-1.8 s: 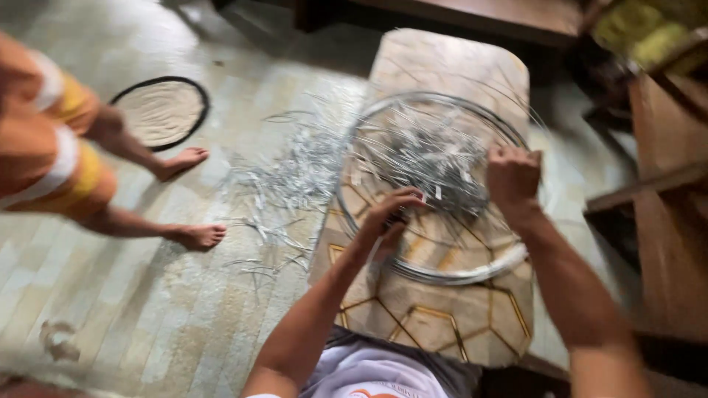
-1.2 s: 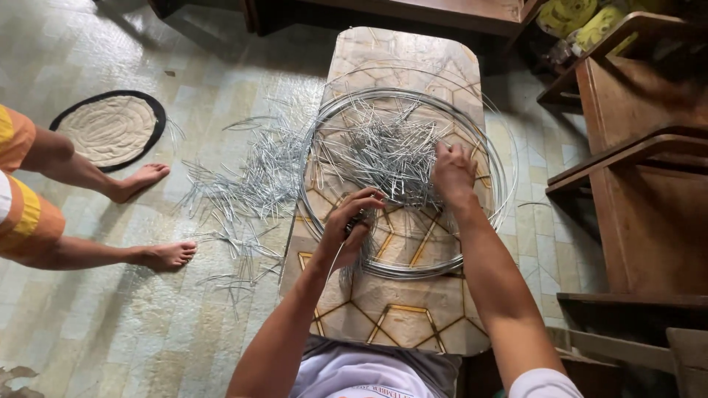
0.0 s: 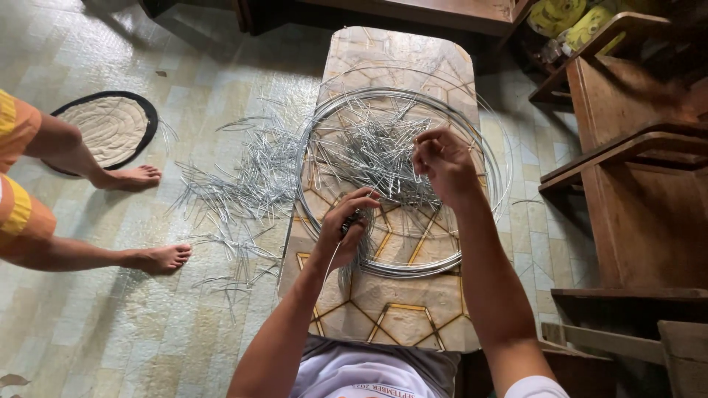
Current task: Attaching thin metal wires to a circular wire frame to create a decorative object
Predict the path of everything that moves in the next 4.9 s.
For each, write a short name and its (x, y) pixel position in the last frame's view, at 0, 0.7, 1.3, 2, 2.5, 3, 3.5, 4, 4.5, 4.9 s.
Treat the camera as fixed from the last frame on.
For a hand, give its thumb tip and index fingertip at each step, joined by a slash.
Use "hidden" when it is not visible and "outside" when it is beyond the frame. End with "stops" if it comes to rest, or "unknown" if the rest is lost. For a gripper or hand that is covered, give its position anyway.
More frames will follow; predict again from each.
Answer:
left hand: (364, 219)/(378, 205) (361, 224)/(375, 202) (361, 225)/(376, 204) (364, 223)/(377, 204) (356, 222)/(375, 206) (356, 223)/(372, 207) (357, 221)/(370, 205) (359, 223)/(371, 213) (343, 224)/(354, 220) (346, 225)/(356, 222)
right hand: (423, 148)/(419, 142) (381, 171)/(380, 167) (393, 182)/(395, 169) (416, 169)/(415, 166) (430, 178)/(426, 178) (421, 182)/(415, 168) (412, 190)/(408, 175) (385, 213)/(380, 202) (396, 216)/(392, 203) (428, 164)/(420, 158)

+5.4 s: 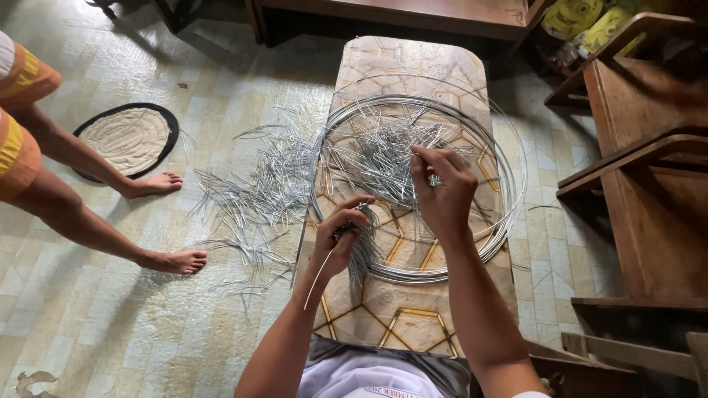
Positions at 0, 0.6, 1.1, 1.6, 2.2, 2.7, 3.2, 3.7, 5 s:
left hand: (359, 228)/(370, 225) (358, 232)/(373, 225) (366, 231)/(379, 216) (382, 234)/(393, 217) (371, 229)/(394, 215) (375, 233)/(391, 217) stops
right hand: (413, 156)/(412, 150) (377, 197)/(378, 194) (391, 184)/(389, 177) (395, 174)/(388, 174) (394, 200)/(405, 194) (418, 213)/(431, 215) (397, 174)/(394, 174) (436, 140)/(432, 141) (490, 122)/(482, 121)

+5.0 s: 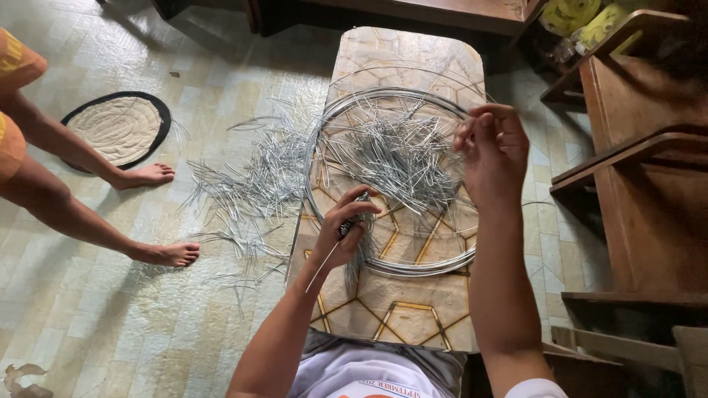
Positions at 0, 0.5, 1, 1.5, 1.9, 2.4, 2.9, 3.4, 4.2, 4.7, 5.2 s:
left hand: (362, 223)/(379, 211) (362, 225)/(378, 212) (365, 224)/(378, 206) (362, 231)/(386, 213) (363, 231)/(382, 214) (363, 229)/(382, 212) (363, 228)/(382, 212) (361, 228)/(381, 208) (369, 234)/(389, 201) stops
right hand: (484, 115)/(476, 113) (406, 139)/(392, 137) (383, 171)/(367, 162) (389, 166)/(370, 163) (392, 210)/(387, 199) (406, 181)/(407, 164) (389, 157)/(388, 138) (377, 188)/(377, 177) (378, 176)/(379, 172) (396, 206)/(392, 191) (418, 198)/(417, 188)

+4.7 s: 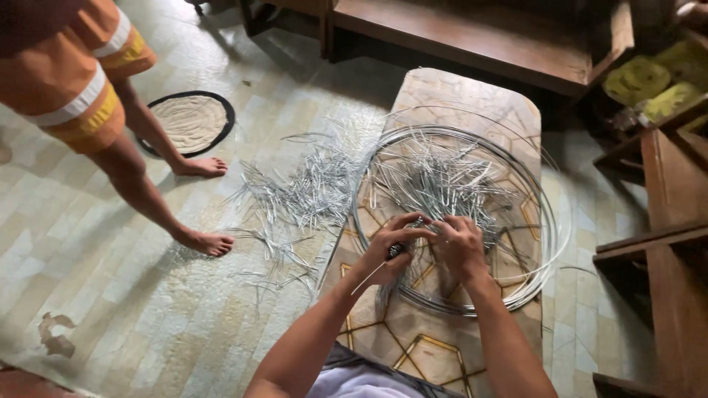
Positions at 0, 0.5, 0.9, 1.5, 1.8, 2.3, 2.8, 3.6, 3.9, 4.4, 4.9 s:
left hand: (407, 257)/(432, 234) (408, 257)/(433, 236) (404, 256)/(432, 236) (403, 256)/(429, 238) (405, 255)/(430, 235) (405, 256)/(431, 236) (403, 254)/(429, 233) (405, 248)/(426, 231) (417, 241)/(424, 233) stops
right hand: (434, 240)/(433, 225) (458, 237)/(458, 227) (464, 216)/(466, 210) (471, 207)/(475, 207) (498, 185)/(509, 184) (458, 182)/(454, 173) (437, 204)/(434, 194) (423, 230)/(413, 218) stops

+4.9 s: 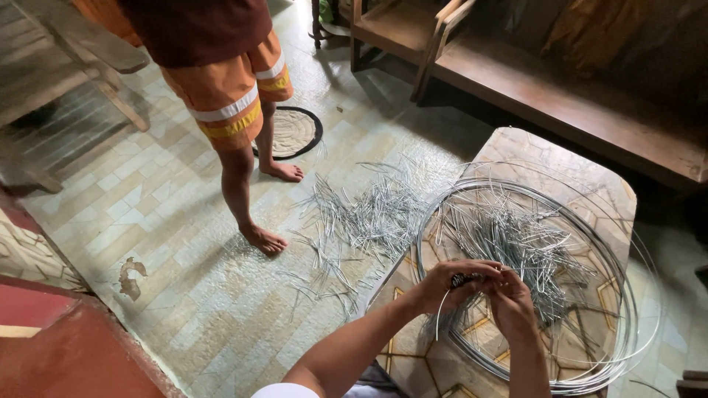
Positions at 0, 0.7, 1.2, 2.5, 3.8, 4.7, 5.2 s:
wire strand strung with a bunch of short bent wires: (457, 289) (458, 285) (458, 285) (476, 286) (522, 300) (508, 307) (494, 293)
left hand: (482, 284)/(498, 273) (478, 282)/(494, 270) (480, 280)/(496, 274) (489, 285)/(499, 241) (529, 311)/(561, 295) (527, 329)/(541, 321) (501, 296)/(519, 298)
right hand: (485, 285)/(484, 267) (485, 285)/(483, 265) (484, 282)/(481, 266) (525, 277)/(508, 253) (553, 287)/(542, 270) (547, 287)/(529, 270) (565, 301)/(538, 287)

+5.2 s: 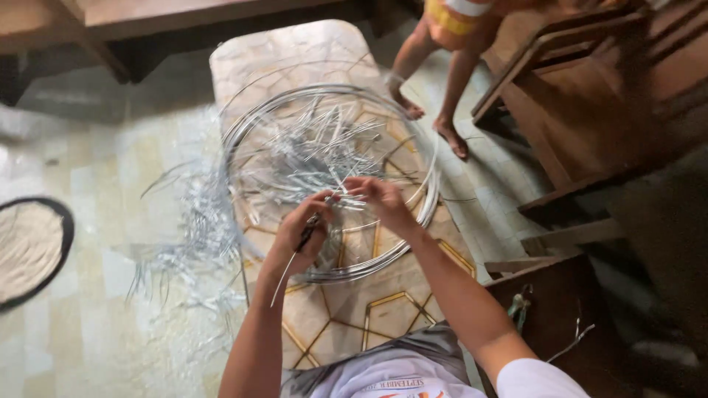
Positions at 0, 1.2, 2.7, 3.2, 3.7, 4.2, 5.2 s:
left hand: (323, 230)/(333, 219) (311, 231)/(326, 224) (319, 227)/(336, 218) (317, 232)/(331, 222) (315, 230)/(326, 223) (315, 234)/(328, 221) (260, 238)/(295, 197)
right hand: (365, 180)/(345, 182) (364, 157)/(356, 158) (335, 191)/(328, 183) (381, 198)/(367, 188) (399, 196)/(394, 191) (321, 221)/(319, 195) (358, 192)/(335, 179)

